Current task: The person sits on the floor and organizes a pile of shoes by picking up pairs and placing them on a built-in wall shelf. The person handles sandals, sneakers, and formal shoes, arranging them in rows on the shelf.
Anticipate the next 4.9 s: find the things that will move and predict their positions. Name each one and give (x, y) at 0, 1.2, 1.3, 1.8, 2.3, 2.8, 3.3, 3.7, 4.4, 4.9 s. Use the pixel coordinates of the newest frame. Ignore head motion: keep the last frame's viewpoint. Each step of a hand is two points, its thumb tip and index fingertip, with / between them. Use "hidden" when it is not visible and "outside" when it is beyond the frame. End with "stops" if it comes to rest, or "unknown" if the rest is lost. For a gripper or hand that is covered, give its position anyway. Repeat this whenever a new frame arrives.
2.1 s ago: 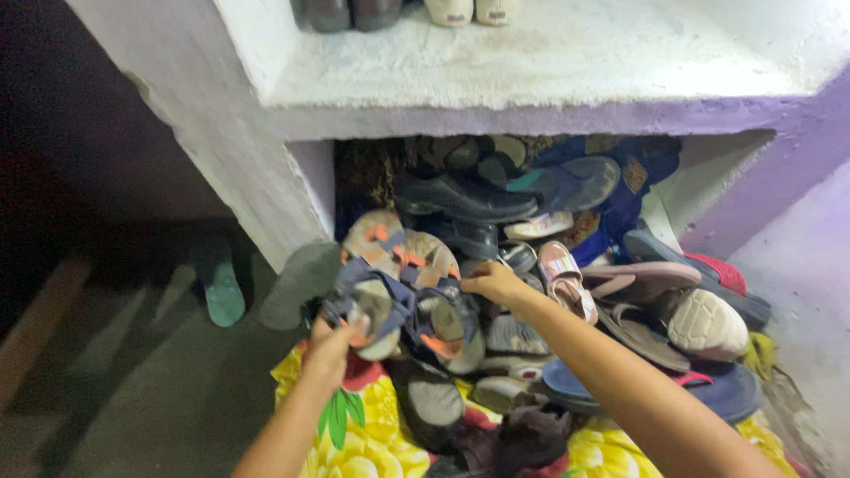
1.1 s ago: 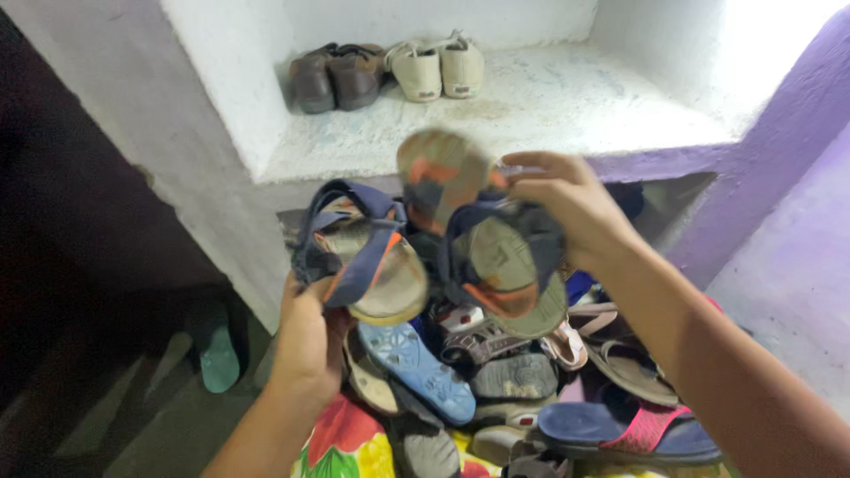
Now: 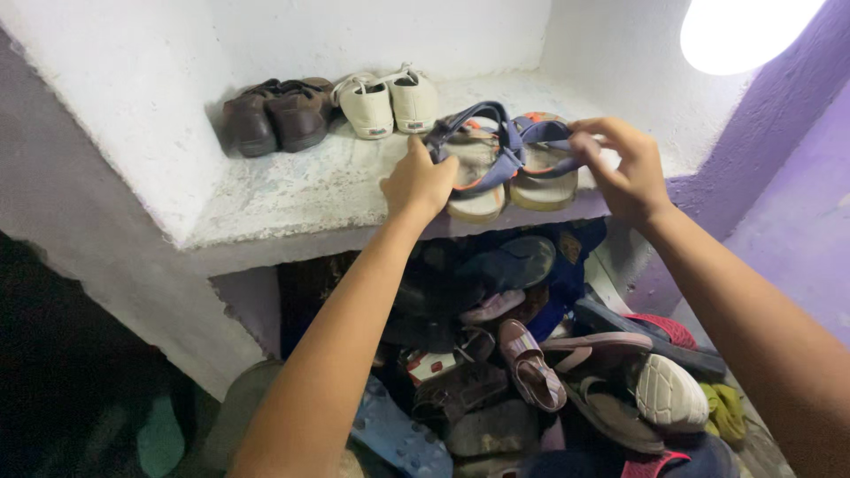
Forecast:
navy and orange sandal: (475, 162) (476, 86) (477, 84) (466, 91) (467, 118) (467, 118) (467, 118) (467, 118) hidden hidden
navy and orange sandal: (542, 159) (526, 89) (529, 88) (527, 102) (527, 102) (527, 102) (527, 102) hidden hidden hidden
small brown cutout sandal: (461, 390) (461, 390) (461, 390) (461, 390) (461, 390) (461, 390) (461, 390) (461, 390) (426, 355) (369, 397)
left hand: (450, 158)/(423, 145) (511, 134)/(459, 87) (510, 131)/(460, 86) (481, 141)/(451, 101) (355, 184)/(349, 163) (343, 201)/(343, 184) (341, 210)/(338, 208) (422, 298)/(412, 264) (450, 377)/(430, 348) (348, 374)/(354, 345)
right hand: (578, 142)/(573, 132) (517, 120)/(528, 100) (521, 126)/(534, 108) (529, 164)/(556, 131) (539, 176)/(556, 154) (556, 186)/(564, 168) (565, 211)/(578, 182) (619, 294)/(602, 259) (602, 334)/(609, 320) (479, 344)/(466, 304)

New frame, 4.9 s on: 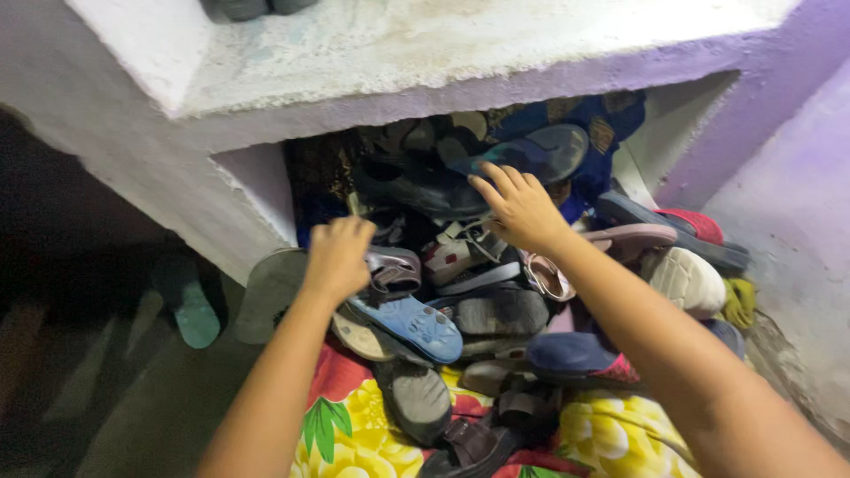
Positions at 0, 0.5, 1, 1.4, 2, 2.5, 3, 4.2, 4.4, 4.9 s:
black leather loafer: (425, 189) (417, 178) (410, 184) (431, 226) (429, 222) (427, 220) (425, 225) stops
small brown cutout sandal: (499, 313) (499, 313) (499, 313) (499, 313) (492, 338) (500, 305) (437, 320) (471, 356) stops
grey and red sandal with blue sole: (475, 291) (475, 291) (475, 291) (475, 291) (475, 291) (475, 291) (475, 291) (489, 317) (490, 315) (485, 301)
navy flip-flop with red strap: (624, 356) (624, 356) (624, 356) (624, 356) (624, 356) (624, 356) (624, 356) (624, 356) (624, 356) (639, 344)
left hand: (361, 257)/(366, 230) (392, 206)/(337, 160) (354, 196)/(352, 178) (388, 257)/(363, 192) (384, 230)/(363, 190) (386, 222)/(363, 190) (383, 225)/(360, 192) (386, 231)/(361, 192) stops
right hand: (493, 228)/(482, 185) (448, 169)/(446, 149) (507, 167)/(493, 150) (535, 319)/(525, 279) (519, 384)/(519, 344) (498, 331)/(549, 280) (536, 288)/(507, 301) (543, 349)/(541, 334) (543, 340)/(545, 325) (562, 416)/(522, 363)

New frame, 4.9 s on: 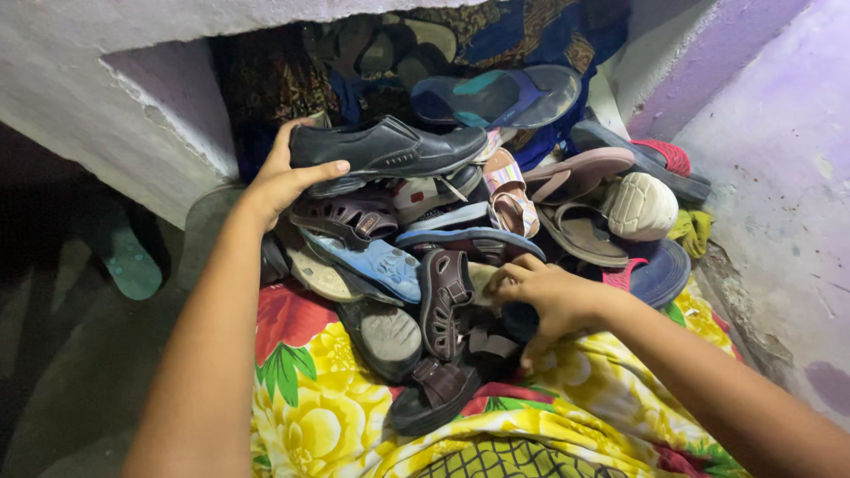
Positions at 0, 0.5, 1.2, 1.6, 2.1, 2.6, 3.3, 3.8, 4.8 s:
black leather loafer: (386, 150) (406, 146) (484, 145) (485, 123) (504, 136) (508, 133) (515, 129) (498, 132) (301, 135)
small brown cutout sandal: (344, 218) (344, 218) (344, 218) (344, 218) (301, 220) (243, 231) stops
brown flip-flop with grey sole: (207, 232) (207, 232) (207, 232) (207, 232) (196, 252) (187, 249) (193, 264) stops
left hand: (343, 170)/(313, 122) (384, 181)/(331, 139) (431, 170)/(428, 181) (365, 162)/(352, 149) (281, 224)/(263, 221) (233, 274)/(225, 268) (247, 220)/(246, 224) (331, 135)/(330, 138) (283, 167)/(260, 151)
right hand: (526, 358)/(488, 307) (510, 172)/(504, 174) (485, 145)/(493, 125) (490, 136)/(498, 114) (500, 185)/(500, 177) (503, 185)/(502, 177) (510, 183)/(508, 174) (495, 187)/(500, 179) (529, 234)/(531, 183)

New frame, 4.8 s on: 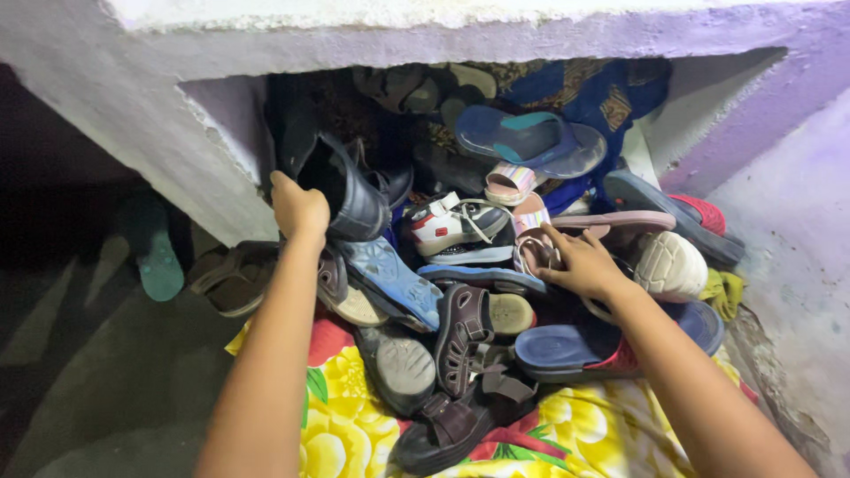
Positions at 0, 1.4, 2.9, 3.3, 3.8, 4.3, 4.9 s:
black leather loafer: (325, 166) (400, 201) (296, 205) (336, 222) (326, 235) (347, 216) (419, 117)
black leather loafer: (398, 368) (398, 368) (432, 312) (515, 237) (468, 261) (425, 193) (557, 84)
dusty pink flip-flop: (611, 223) (652, 252) (661, 282) stops
left hand: (305, 196)/(285, 179) (362, 214)/(360, 179) (250, 216)/(248, 182) (321, 238)/(303, 219) (345, 298)/(315, 250) (385, 297)/(322, 245) (504, 396)/(326, 212)
right hand: (542, 277)/(546, 226) (722, 289)/(713, 268) (481, 305)/(489, 290) (618, 191)/(638, 190) (521, 295)/(518, 248) (472, 256)/(467, 210) (596, 260)/(591, 180)

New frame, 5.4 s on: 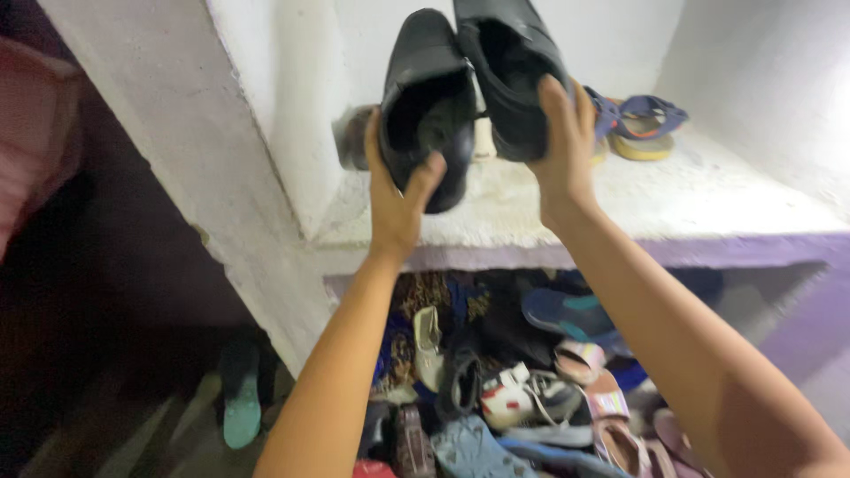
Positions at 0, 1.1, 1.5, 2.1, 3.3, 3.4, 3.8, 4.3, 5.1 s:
black leather loafer: (428, 109) (363, 97) (358, 93) (355, 101) stops
black leather loafer: (515, 73) (413, 102) (409, 93) (406, 97) (413, 105) stops
grey and red sandal with blue sole: (580, 467) (580, 467) (580, 467) (580, 467) (580, 467) (580, 467) (580, 467) (580, 467) (569, 451)
left hand: (438, 157)/(379, 105) (369, 103)/(330, 77) (379, 117)/(327, 78) (380, 119)/(323, 74) (419, 189)/(393, 172) (413, 202)/(397, 187) (409, 239)/(407, 230) (413, 267)/(403, 242) (538, 461)/(537, 441)
right hand: (554, 91)/(553, 72) (418, 142)/(440, 95) (397, 129)/(439, 76) (414, 133)/(431, 84) (431, 178)/(443, 137) (453, 210)/(455, 181) (504, 248)/(510, 221) (517, 299)/(533, 244) (606, 476)/(614, 460)

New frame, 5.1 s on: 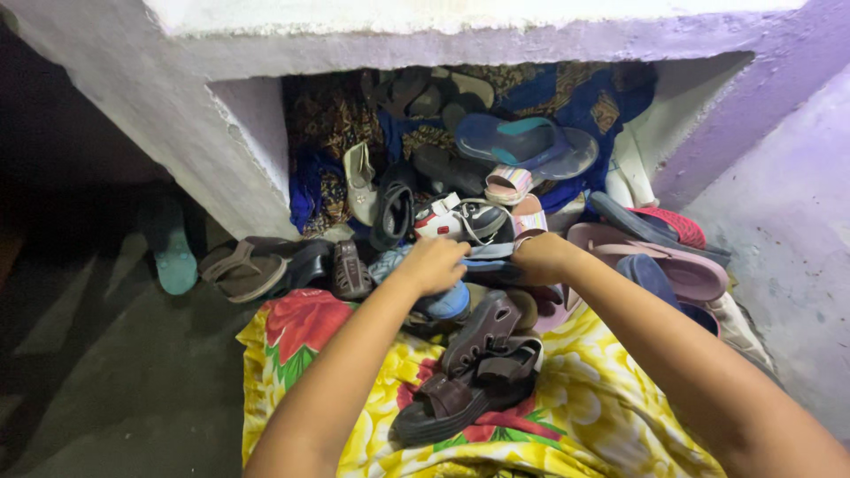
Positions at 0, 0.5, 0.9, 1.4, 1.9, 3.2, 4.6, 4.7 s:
grey and red sandal with blue sole: (494, 267) (517, 233) (414, 173) (356, 200) (279, 134) outside stops
grey and red sandal with blue sole: (425, 285) (425, 285) (425, 285) (439, 255) (487, 149) outside outside outside
left hand: (464, 269)/(464, 255) (492, 260)/(484, 234) (381, 181)/(366, 167) (323, 206)/(320, 213) (249, 150)/(273, 148) outside outside outside
right hand: (522, 279)/(531, 267) (511, 239)/(518, 226) (476, 205)/(473, 198) (470, 271)/(460, 243) (612, 121)/(585, 126) outside outside outside

